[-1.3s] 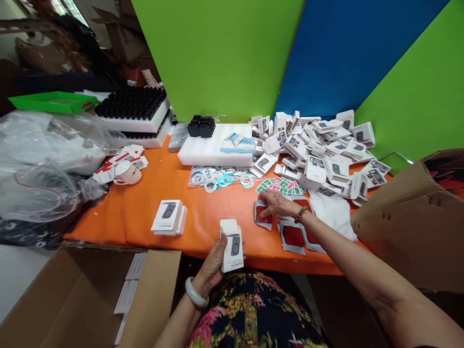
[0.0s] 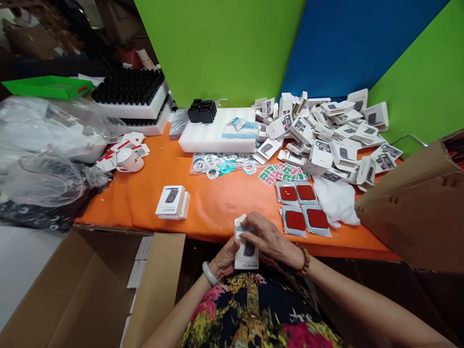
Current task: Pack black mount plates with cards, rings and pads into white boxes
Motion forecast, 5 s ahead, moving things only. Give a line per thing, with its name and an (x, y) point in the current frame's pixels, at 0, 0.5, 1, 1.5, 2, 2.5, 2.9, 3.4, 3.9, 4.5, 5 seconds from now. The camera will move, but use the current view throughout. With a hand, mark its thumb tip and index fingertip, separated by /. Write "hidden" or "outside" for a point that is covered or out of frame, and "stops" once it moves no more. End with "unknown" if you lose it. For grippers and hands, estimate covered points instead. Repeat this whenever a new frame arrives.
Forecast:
white product box: (246, 246) (246, 252) (247, 256) (247, 254) (250, 254) (250, 260) (249, 262) (247, 257) (206, 206) (205, 210) (205, 210)
white product box: (321, 156) (321, 156) (321, 156) (321, 156) (321, 156) (321, 156) (321, 156) (321, 156) (321, 156) (334, 144) (252, 240)
left hand: (239, 240)/(257, 233) (242, 249)/(235, 232) (246, 244)/(247, 248) (244, 242)/(248, 243) (245, 238)/(238, 225) (247, 246)/(244, 247) (245, 239)/(242, 243) (244, 242)/(243, 237) (212, 210)/(205, 196) (224, 213)/(217, 199) (259, 239)/(257, 234)
right hand: (244, 234)/(244, 229) (256, 235)/(250, 229) (250, 242)/(252, 249) (251, 249)/(250, 239) (254, 239)/(258, 235) (253, 247)/(254, 251) (249, 238)/(252, 246) (248, 239)/(247, 240) (274, 184)/(275, 172) (342, 137)/(333, 137) (266, 209)/(262, 207)

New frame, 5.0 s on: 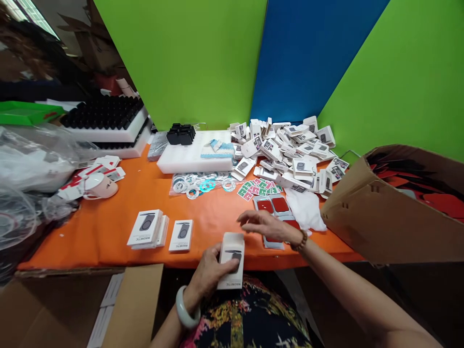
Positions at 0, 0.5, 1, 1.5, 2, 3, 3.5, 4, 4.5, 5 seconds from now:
white product box: (231, 262) (226, 262) (230, 265) (236, 272) (241, 275) (239, 278) (240, 279) (238, 280) (235, 282) (222, 276)
bagged mount plate with red pad: (273, 240) (273, 240) (267, 243) (251, 239) (239, 251) hidden hidden hidden hidden hidden
left hand: (238, 259)/(236, 255) (233, 255)/(231, 254) (240, 257)/(238, 258) (247, 272)/(248, 260) (251, 287)/(251, 268) (238, 278)/(232, 259) (236, 270)/(237, 266) (237, 262)/(234, 259) (233, 259)/(231, 262) (225, 270)/(225, 264)
right hand: (243, 227)/(239, 226) (269, 237)/(263, 227) (264, 241)/(266, 230) (248, 238)/(247, 225) (238, 254)/(234, 236) (241, 265)/(234, 259) (241, 268)/(240, 273) (245, 260)/(245, 257) (236, 260)/(241, 264) (227, 264)/(228, 266)

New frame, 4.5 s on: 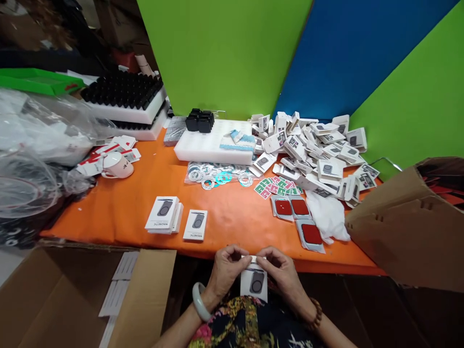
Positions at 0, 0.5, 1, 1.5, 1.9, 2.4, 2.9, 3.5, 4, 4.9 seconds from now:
white product box: (254, 280) (241, 273) (208, 230) (205, 222) stops
white product box: (313, 184) (313, 184) (313, 184) (310, 183) (307, 182) (246, 231) (255, 255) (257, 257) (265, 275) (266, 284)
bagged mount plate with red pad: (311, 234) (311, 234) (311, 234) (311, 234) (311, 234) (311, 234) (311, 233) (308, 236) (279, 239) (272, 257)
left hand: (252, 257)/(249, 258) (242, 265)/(241, 260) (202, 217)/(208, 212) (198, 207)/(199, 202) (202, 212)/(201, 202) (259, 229)/(261, 229) (260, 233)/(269, 253) (252, 232)/(273, 253) (262, 253)/(280, 265) (274, 283)/(285, 282)
right hand: (257, 258)/(259, 262) (245, 260)/(244, 262) (248, 204)/(249, 193) (294, 183)/(290, 181) (314, 182)/(313, 180) (258, 247)/(252, 236) (312, 235)/(307, 223) (305, 233)/(308, 229) (283, 238)/(281, 226) (276, 257)/(273, 246)

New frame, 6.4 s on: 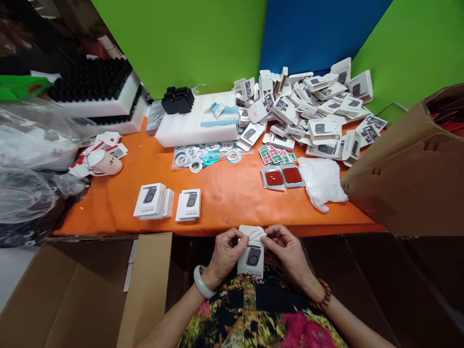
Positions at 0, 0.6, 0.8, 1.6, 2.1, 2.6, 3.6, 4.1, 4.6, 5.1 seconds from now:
white product box: (252, 253) (250, 255) (252, 256) (250, 253) (250, 260) (248, 263) (228, 216) (190, 201) (186, 206) (186, 206)
white product box: (323, 129) (323, 129) (323, 129) (323, 129) (323, 129) (323, 129) (323, 129) (323, 124) (323, 121) (246, 234)
left hand: (247, 237)/(246, 245) (249, 240)/(250, 246) (250, 244)/(253, 239) (246, 235)/(239, 222) (249, 243)/(249, 243) (248, 238)/(246, 244) (234, 222)/(224, 199) (197, 202)/(187, 189) (220, 206)/(204, 187) (253, 236)/(249, 236)
right hand: (262, 237)/(266, 237) (257, 243)/(254, 242) (256, 250)/(254, 245) (257, 240)/(259, 248) (255, 243)/(254, 248) (250, 240)/(255, 246) (237, 206)/(233, 205) (311, 139)/(320, 122) (334, 132)/(334, 124) (264, 198)/(257, 190)

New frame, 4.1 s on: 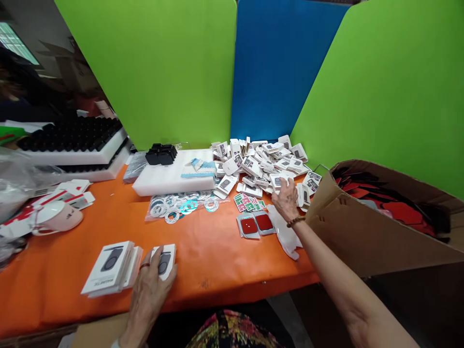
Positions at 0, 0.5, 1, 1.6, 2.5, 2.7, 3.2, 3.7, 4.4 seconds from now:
white product box: (164, 262) (159, 270) stops
white product box: (281, 181) (280, 180) (225, 302) (213, 296) (218, 302) (227, 313) (231, 320) (233, 327) (230, 326)
bagged mount plate with red pad: (248, 226) (248, 226) (248, 226) (243, 243) (241, 246) (229, 265) (231, 280) hidden hidden
left hand: (172, 262)/(162, 246) (197, 267)/(182, 245) (233, 303)/(229, 303) (221, 291)/(219, 283) (228, 294)/(228, 294) (237, 304)/(240, 303) (239, 313)/(242, 303) (244, 345)/(247, 315) (230, 327)/(224, 300)
right hand: (274, 193)/(278, 180) (288, 188)/(287, 182) (241, 253)/(234, 245) (242, 246)/(241, 229) (242, 240)/(238, 226) (231, 255)/(226, 240) (227, 276)/(223, 265) (234, 312)/(228, 308) (232, 297)/(237, 308)

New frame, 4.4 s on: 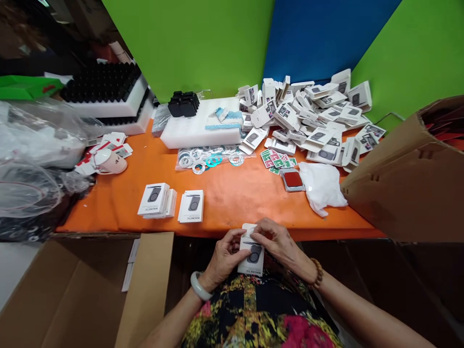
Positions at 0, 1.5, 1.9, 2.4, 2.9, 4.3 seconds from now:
white product box: (252, 251) (249, 261) (250, 260) (246, 238) (194, 200) (191, 205)
white product box: (318, 138) (318, 138) (318, 138) (318, 138) (318, 138) (234, 237)
left hand: (251, 252)/(246, 234) (247, 244)/(246, 243) (246, 238)/(245, 243) (251, 241)/(243, 220) (202, 202)/(192, 186) (240, 234)/(249, 229)
right hand: (254, 233)/(258, 241) (253, 245)/(250, 246) (252, 238)/(251, 245) (251, 229)/(249, 227) (295, 154)/(293, 147) unknown

